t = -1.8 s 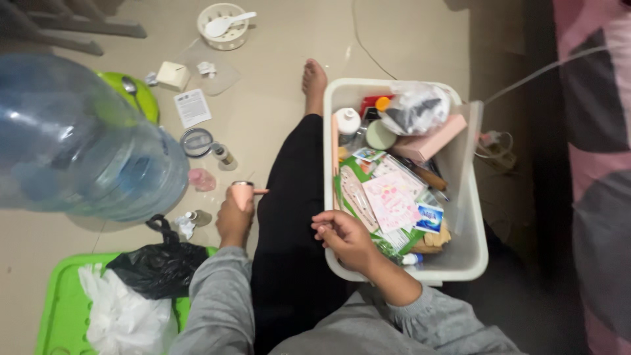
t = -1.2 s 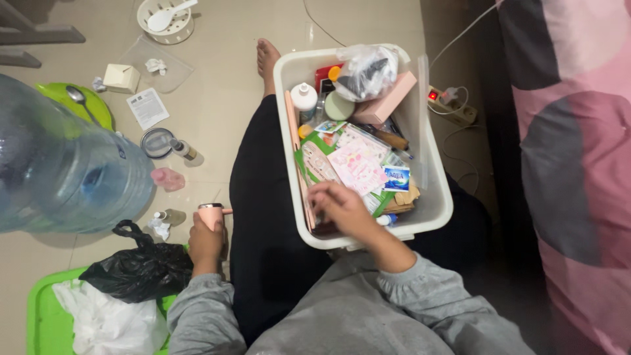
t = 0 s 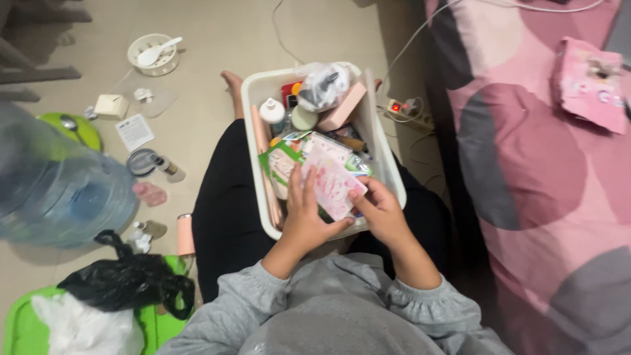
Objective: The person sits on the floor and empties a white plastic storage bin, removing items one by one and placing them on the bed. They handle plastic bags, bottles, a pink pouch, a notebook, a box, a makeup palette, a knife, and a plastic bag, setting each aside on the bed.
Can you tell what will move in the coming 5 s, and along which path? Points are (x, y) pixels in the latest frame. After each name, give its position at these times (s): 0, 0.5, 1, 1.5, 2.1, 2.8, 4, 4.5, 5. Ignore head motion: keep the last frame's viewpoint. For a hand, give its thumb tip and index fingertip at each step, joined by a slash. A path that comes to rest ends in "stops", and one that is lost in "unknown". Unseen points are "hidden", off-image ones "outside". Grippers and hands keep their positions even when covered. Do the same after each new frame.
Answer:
pink patterned notebook: (333, 181) (507, 126) (580, 158) stops
clear eyelash case: (337, 151) (337, 151) (337, 151) (313, 149) (332, 147) outside hidden hidden hidden
bunch of small blue Aqua cards: (349, 177) (349, 177) (349, 177) hidden hidden (348, 188) (320, 147) (319, 148) (324, 146)
left hand: (350, 223)/(313, 167) (340, 219)/(306, 174) (273, 188)/(271, 169) (265, 186)/(272, 169) (270, 185)/(278, 169) (345, 218)/(356, 183) (299, 146)/(299, 140) (297, 142)/(301, 137) (305, 134)/(317, 123)
right hand: (353, 192)/(348, 183) (500, 170)/(488, 155) (553, 167)/(546, 140) (316, 165)/(327, 143) (329, 163)/(346, 141) (604, 258)/outside (331, 159)/(332, 141) (331, 158)/(330, 151) (340, 136)/(335, 135)

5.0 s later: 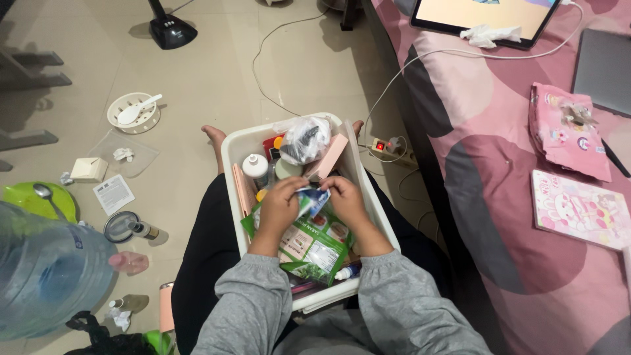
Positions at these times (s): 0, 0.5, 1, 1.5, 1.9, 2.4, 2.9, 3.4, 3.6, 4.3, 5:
bunch of small blue Aqua cards: (313, 200) (318, 206) (320, 197) (308, 181) (315, 174) (311, 173) (307, 172) (307, 172) (310, 168) (317, 189) (314, 201)
left hand: (292, 193)/(304, 181) (307, 205)/(318, 191) (311, 211)/(321, 203) (293, 183)/(289, 169) (296, 182)/(295, 177) (295, 184)/(299, 177) (300, 180)/(299, 173) (294, 179)/(294, 174) (292, 178)/(292, 174) (309, 196)/(307, 185) (317, 207)/(311, 180)
right hand: (329, 188)/(324, 188) (332, 184)/(328, 185) (327, 182)/(328, 185) (332, 174)/(330, 176) (333, 173)/(331, 175) (333, 175)/(330, 177) (324, 182)/(321, 179) (331, 179)/(331, 171) (338, 174)/(340, 164) (327, 185)/(341, 161) (320, 196)/(316, 180)

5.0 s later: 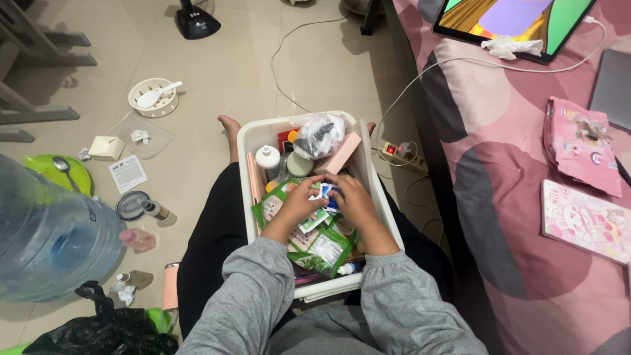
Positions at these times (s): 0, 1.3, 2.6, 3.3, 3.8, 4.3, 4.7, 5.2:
bunch of small blue Aqua cards: (324, 197) (327, 194) (600, 244) (614, 292) (610, 288) stops
green rice paper packet: (311, 234) (311, 234) (311, 234) (311, 234) (311, 234) (308, 223) (310, 218) (328, 236)
left hand: (327, 204)/(323, 178) (317, 190)/(312, 172) (311, 182)/(323, 180) (319, 186)/(325, 183) (304, 204)/(287, 187) (294, 202)/(282, 183) (255, 187)/(251, 175) (258, 241)/(218, 217)
right hand: (331, 193)/(329, 177) (332, 187)/(335, 184) (606, 256)/outside outside (458, 249)/(467, 243) (300, 280)/(306, 260) (322, 255)/(321, 246) (394, 226)/(403, 222)

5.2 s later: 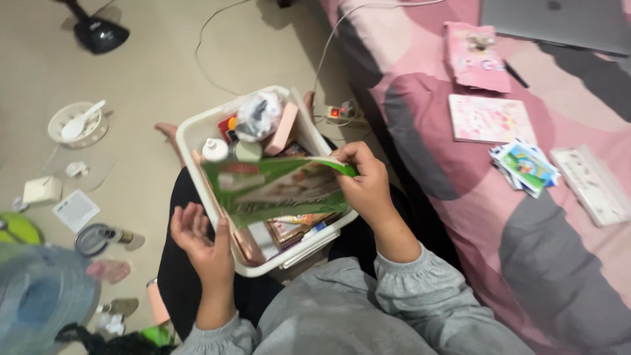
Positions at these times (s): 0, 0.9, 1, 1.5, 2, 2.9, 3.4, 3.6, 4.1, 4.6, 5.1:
green rice paper packet: (279, 189) (265, 203) (247, 202) (312, 149) outside outside stops
translucent plastic bag with dark contents: (257, 115) (257, 115) (257, 115) (257, 115) (257, 115) (257, 115) (249, 123) (263, 127) (390, 199) outside outside
left hand: (223, 220)/(177, 209) (202, 241)/(195, 229) (194, 244)/(188, 230) (201, 241)/(194, 225) (236, 228)/(239, 216) (268, 230)/(268, 222) (270, 234)/(269, 227) (273, 235)/(272, 227) (329, 219)/(325, 204) (352, 218)/(345, 203) (341, 216)/(338, 206)
right hand: (335, 164)/(340, 158) (355, 185)/(358, 150) (339, 202)/(334, 173) (381, 170)/(372, 160) outside (275, 149)/(282, 122) (265, 117)/(269, 114) (291, 120)/(293, 115) (429, 183)/(425, 186) outside outside

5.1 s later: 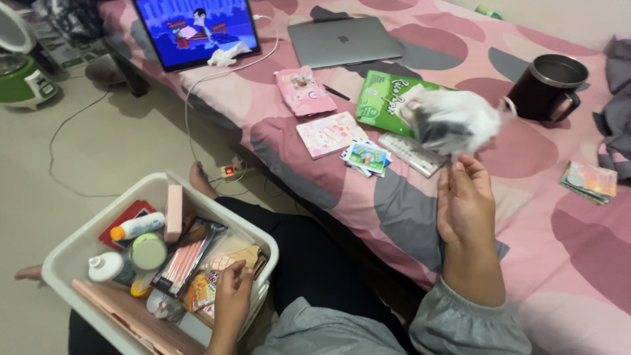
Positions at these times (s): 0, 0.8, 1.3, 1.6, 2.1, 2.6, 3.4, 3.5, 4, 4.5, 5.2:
pink makeup tools box: (175, 212) (175, 212) (164, 205) (161, 201) (168, 262) (159, 269) (175, 259) (185, 263) (192, 269) (191, 259) (285, 193)
left hand: (249, 270)/(244, 262) (179, 306)/(178, 297) (181, 297)/(179, 288) (176, 300)/(160, 292) (169, 312)/(143, 297) (150, 305)/(153, 289) (179, 303)/(162, 284) (191, 305)/(179, 282) (184, 298)/(167, 281) (168, 305)/(157, 290) (170, 303)/(168, 291)
right hand: (462, 167)/(469, 160) (169, 248)/(169, 216) (155, 236)/(159, 215) (161, 230)/(164, 203) (194, 271)/(182, 236) (206, 268)/(198, 253) (203, 285)/(197, 241) (215, 296)/(201, 239) (224, 266)/(202, 257) (216, 265)/(204, 249) (305, 227)/(324, 184)

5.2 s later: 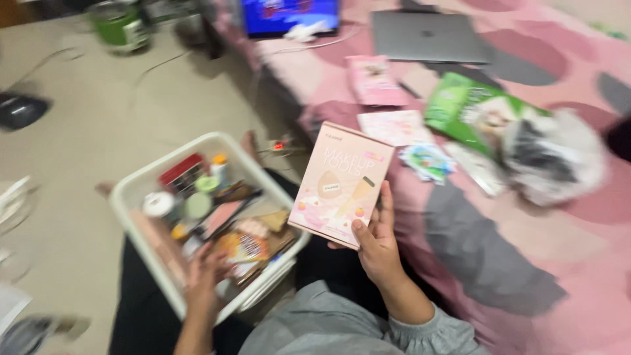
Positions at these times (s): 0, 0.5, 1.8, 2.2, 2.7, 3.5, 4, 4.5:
pink makeup tools box: (341, 184) (592, 213) hidden hidden hidden hidden hidden (524, 221)
peach laptop case: (158, 244) (158, 244) (158, 244) (158, 244) (176, 253) (184, 214) (185, 233) (132, 250)
white instruction leaflet: hidden hidden hidden hidden hidden hidden (261, 205) (330, 153)
left hand: (211, 258)/(210, 246) (226, 244)/(222, 235) (218, 269)/(213, 257) (147, 297)/(143, 285) (165, 290)/(161, 279) (163, 275)/(151, 267) (152, 270)/(154, 261) (121, 293)/(114, 278)
right hand: (356, 223)/(384, 185) (508, 259)/(570, 254) (296, 250)/(292, 224) (179, 285)/(185, 248) (193, 279)/(193, 246) (234, 226)/(225, 200) (273, 206)/(265, 197) (390, 154)/(373, 141)

